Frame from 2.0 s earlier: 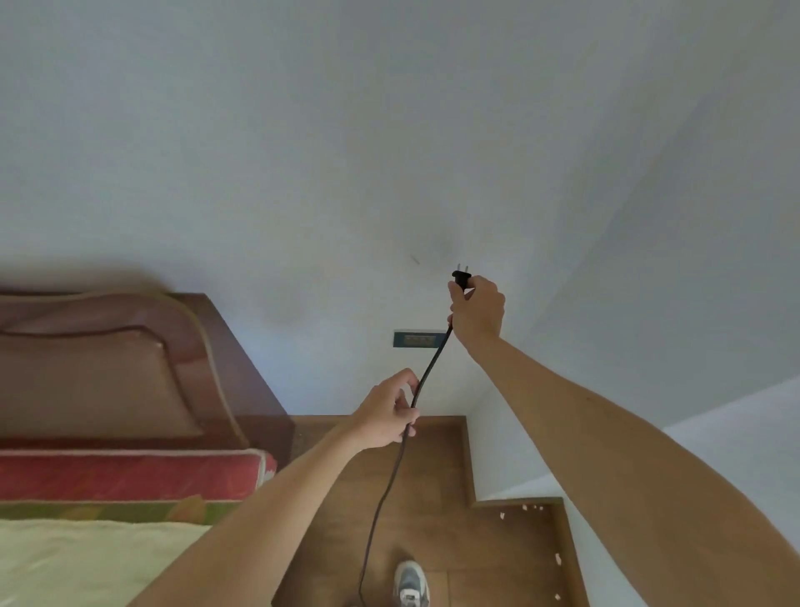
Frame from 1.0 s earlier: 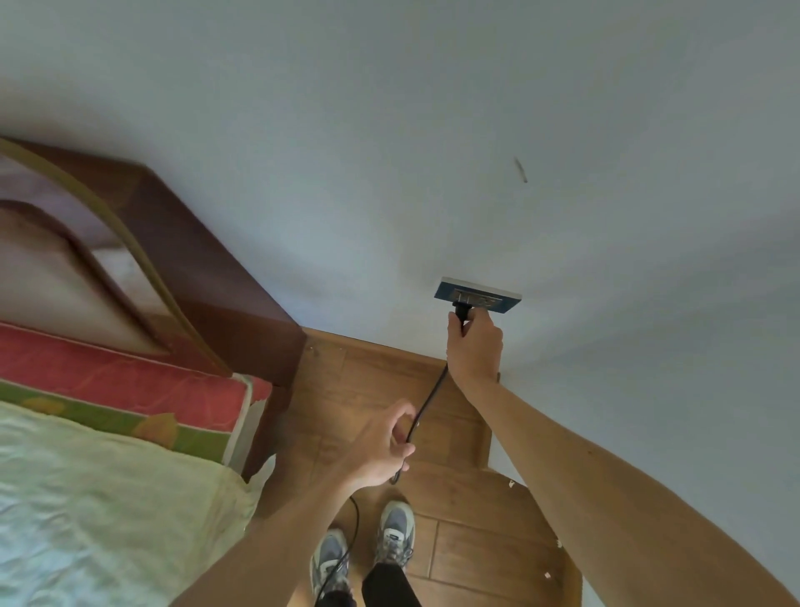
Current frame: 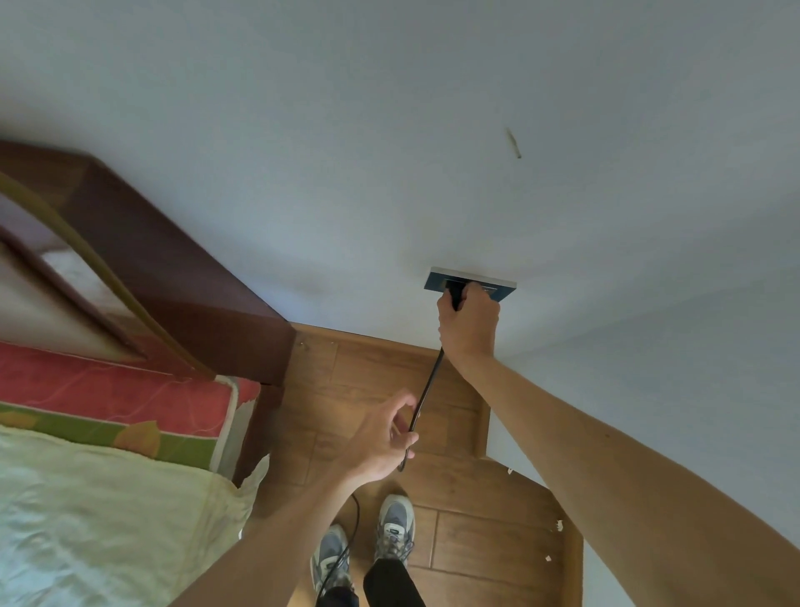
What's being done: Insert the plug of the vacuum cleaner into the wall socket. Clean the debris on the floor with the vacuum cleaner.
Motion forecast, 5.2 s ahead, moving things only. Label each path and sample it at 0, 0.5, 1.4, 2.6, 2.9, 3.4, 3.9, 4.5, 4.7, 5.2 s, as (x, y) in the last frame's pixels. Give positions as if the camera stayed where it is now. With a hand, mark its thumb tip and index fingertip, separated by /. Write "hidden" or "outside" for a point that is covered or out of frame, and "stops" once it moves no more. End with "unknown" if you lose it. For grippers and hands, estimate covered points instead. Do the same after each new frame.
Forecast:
black power plug: (456, 293) (458, 287) (430, 355) hidden hidden hidden hidden hidden hidden hidden
left hand: (413, 433)/(419, 412) (408, 421)/(409, 400) (351, 330)/(341, 195) unknown
right hand: (449, 295)/(449, 307) (445, 284)/(453, 304) (485, 290)/(553, 184) unknown

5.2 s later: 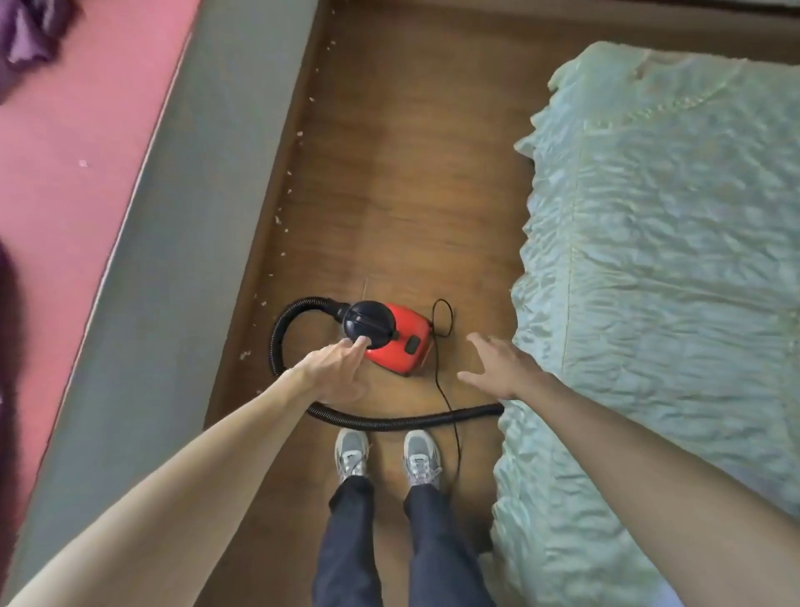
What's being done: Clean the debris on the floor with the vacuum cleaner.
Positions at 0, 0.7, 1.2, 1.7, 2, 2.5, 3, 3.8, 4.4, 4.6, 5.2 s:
black ribbed vacuum hose with nozzle: (388, 424) (388, 424) (388, 424) (388, 424) (408, 427) (390, 433) (365, 451) (328, 482) (361, 466) (373, 449) (343, 437)
left hand: (370, 381)/(364, 341) (368, 404)/(371, 375) (375, 430)/(377, 406) (393, 435)/(395, 413) (394, 433)/(402, 417) (375, 441)/(393, 421) (343, 456)/(363, 442) (311, 488)/(332, 469) (349, 485)/(363, 452) (365, 467)/(373, 434) (340, 459)/(342, 419)
right hand: (459, 371)/(472, 338) (428, 411)/(448, 400) (423, 434)/(440, 425) (425, 431)/(439, 431) (434, 416)/(443, 428) (428, 412)/(437, 423) (415, 422)/(423, 427) (365, 452)/(379, 444) (374, 430)/(400, 397) (376, 410)/(391, 372) (344, 408)/(342, 362)

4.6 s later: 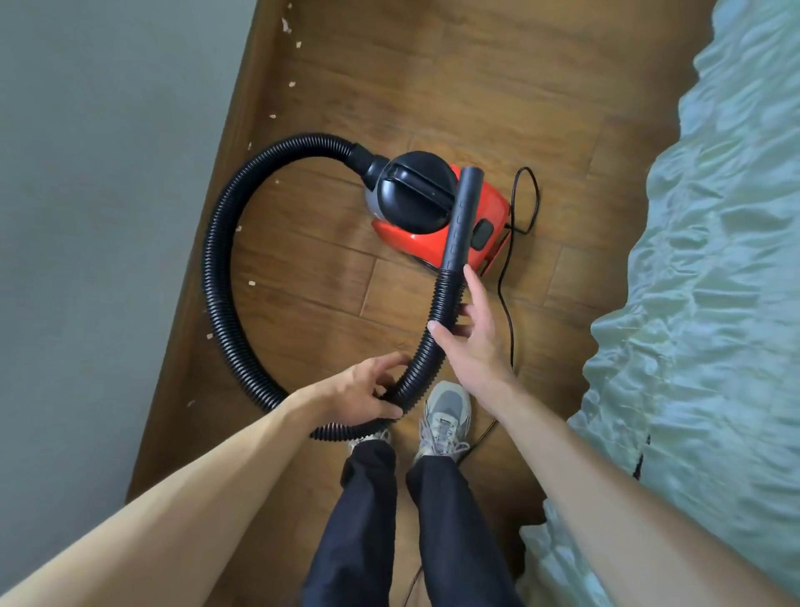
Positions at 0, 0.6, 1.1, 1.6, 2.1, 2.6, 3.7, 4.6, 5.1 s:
black ribbed vacuum hose with nozzle: (412, 386) (364, 360) (248, 351) (156, 393) (173, 462) (216, 532) (251, 503) (347, 379) (357, 373)
red and black vacuum cleaner body: (438, 212) (438, 212) (426, 213) (405, 212) (426, 241) (425, 224) stops
left hand: (397, 411)/(412, 360) (356, 395)/(364, 330) (276, 379)/(261, 345) (198, 401)/(166, 363) (215, 446)/(181, 439) (226, 523)/(160, 544) (272, 482)/(217, 479) (370, 370)/(328, 354) (383, 366)/(343, 351)
right hand: (425, 323)/(464, 259) (371, 312)/(376, 228) (224, 311)/(198, 226) (96, 370)/(34, 323) (112, 463)/(54, 471) (162, 542)/(141, 529) (225, 464)/(215, 422) (433, 210)/(464, 226) (416, 201)/(459, 221)

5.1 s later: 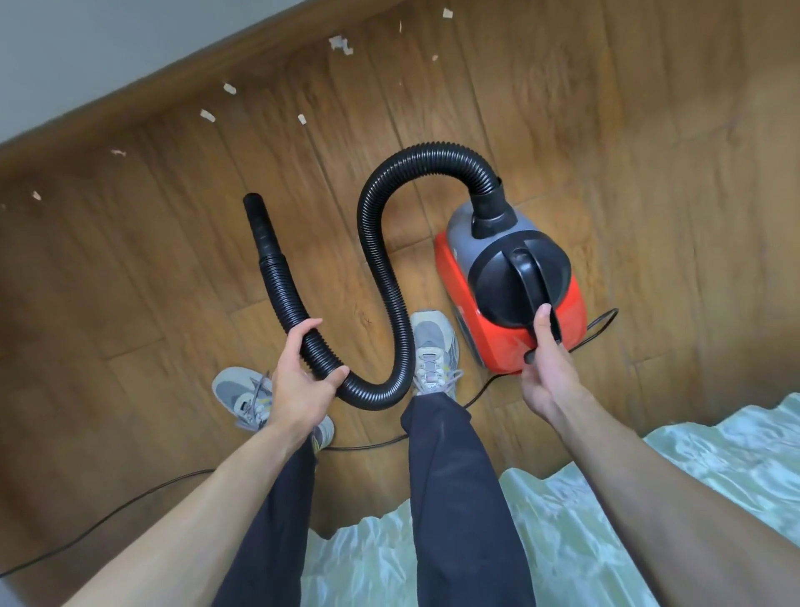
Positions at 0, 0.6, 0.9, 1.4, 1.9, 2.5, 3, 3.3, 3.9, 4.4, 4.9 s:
black ribbed vacuum hose with nozzle: (320, 357) (307, 371) (310, 377) (250, 397) (153, 419) (64, 413) (6, 371) outside (24, 350) (24, 352) (12, 342)
left hand: (347, 371)/(328, 322) (334, 382)/(313, 333) (337, 387)/(314, 338) (283, 404)/(244, 351) (180, 426)/(126, 382) (79, 419)/(10, 382) (17, 366)/outside outside (26, 347)/outside (23, 349)/outside (6, 343)/outside
right hand: (546, 293)/(536, 317) (535, 301)/(528, 320) (535, 326)/(534, 338) (215, 328)/(222, 272) (110, 392)/(85, 333) (3, 381)/outside outside outside outside (2, 357)/outside outside

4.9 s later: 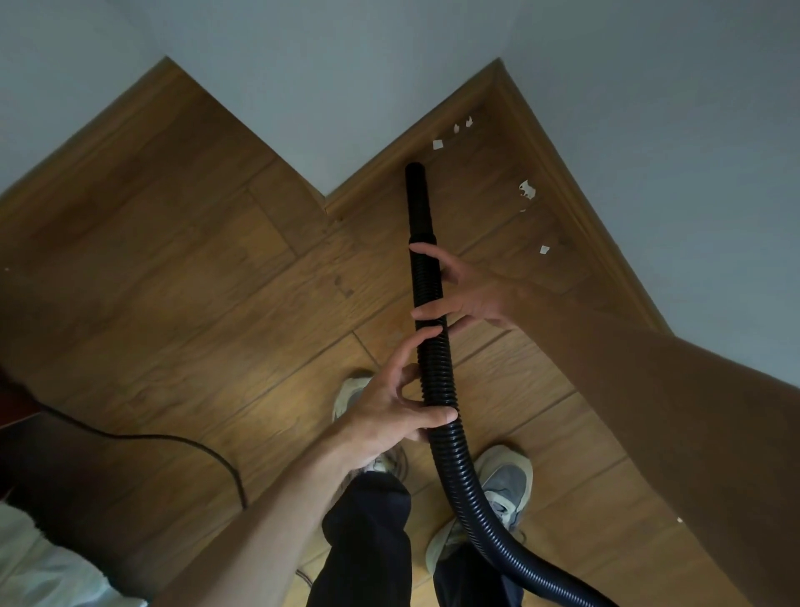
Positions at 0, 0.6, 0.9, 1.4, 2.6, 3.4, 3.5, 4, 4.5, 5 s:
black ribbed vacuum hose with nozzle: (439, 390) (441, 373) (444, 365) (438, 367) (469, 369) (476, 414) (472, 421) (457, 441) (453, 462) (476, 505)
left hand: (454, 417)/(444, 330) (458, 406)/(454, 304) (462, 402)/(456, 299) (454, 403)/(448, 304) (488, 406)/(488, 302) (495, 458)/(511, 354) (491, 463)/(508, 362) (472, 486)/(491, 387) (461, 518)/(503, 424) (479, 562)/(541, 479)
right hand: (413, 320)/(407, 252) (423, 293)/(426, 228) (424, 290)/(424, 223) (414, 295)/(410, 228) (453, 291)/(462, 227) (473, 333)/(492, 271) (470, 341)/(490, 277) (459, 365)/(487, 303) (475, 392)/(517, 338) (508, 433)/(558, 385)

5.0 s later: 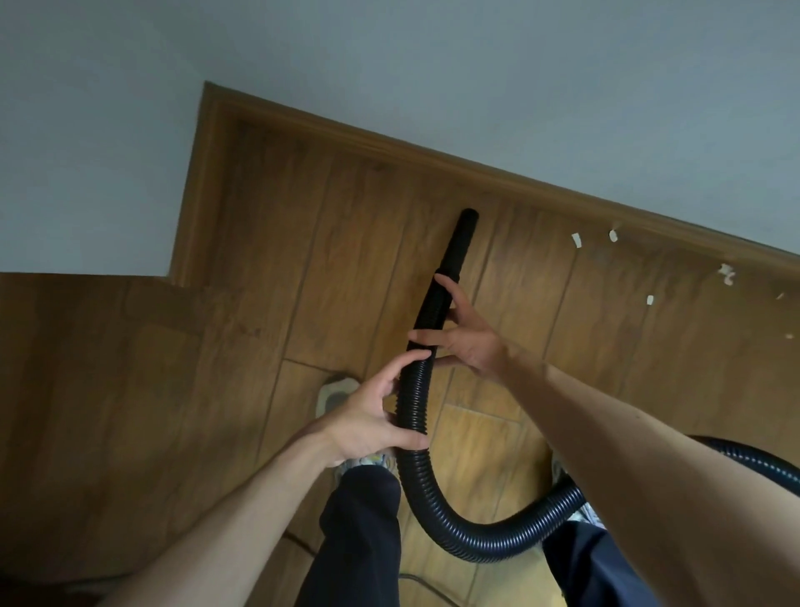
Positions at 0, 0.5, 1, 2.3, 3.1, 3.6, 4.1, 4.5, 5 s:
black ribbed vacuum hose with nozzle: (411, 411) (461, 424) (502, 427) (572, 418) (576, 458) (610, 447) (647, 421) (671, 417) (700, 419)
left hand: (430, 450)/(438, 353) (480, 464)/(500, 372) (523, 468)/(548, 379) (594, 460)/(615, 374) (601, 501)/(627, 421) (633, 489)/(665, 413) (670, 461)/(712, 393) (693, 454)/(737, 389) (721, 456)/(762, 396)
right hand: (406, 339)/(428, 275) (469, 351)/(494, 290) (515, 351)/(543, 296) (583, 346)/(605, 292) (593, 390)/(618, 345) (630, 380)/(657, 336) (672, 360)/(698, 315) (695, 356)/(719, 310) (730, 362)/(755, 320)

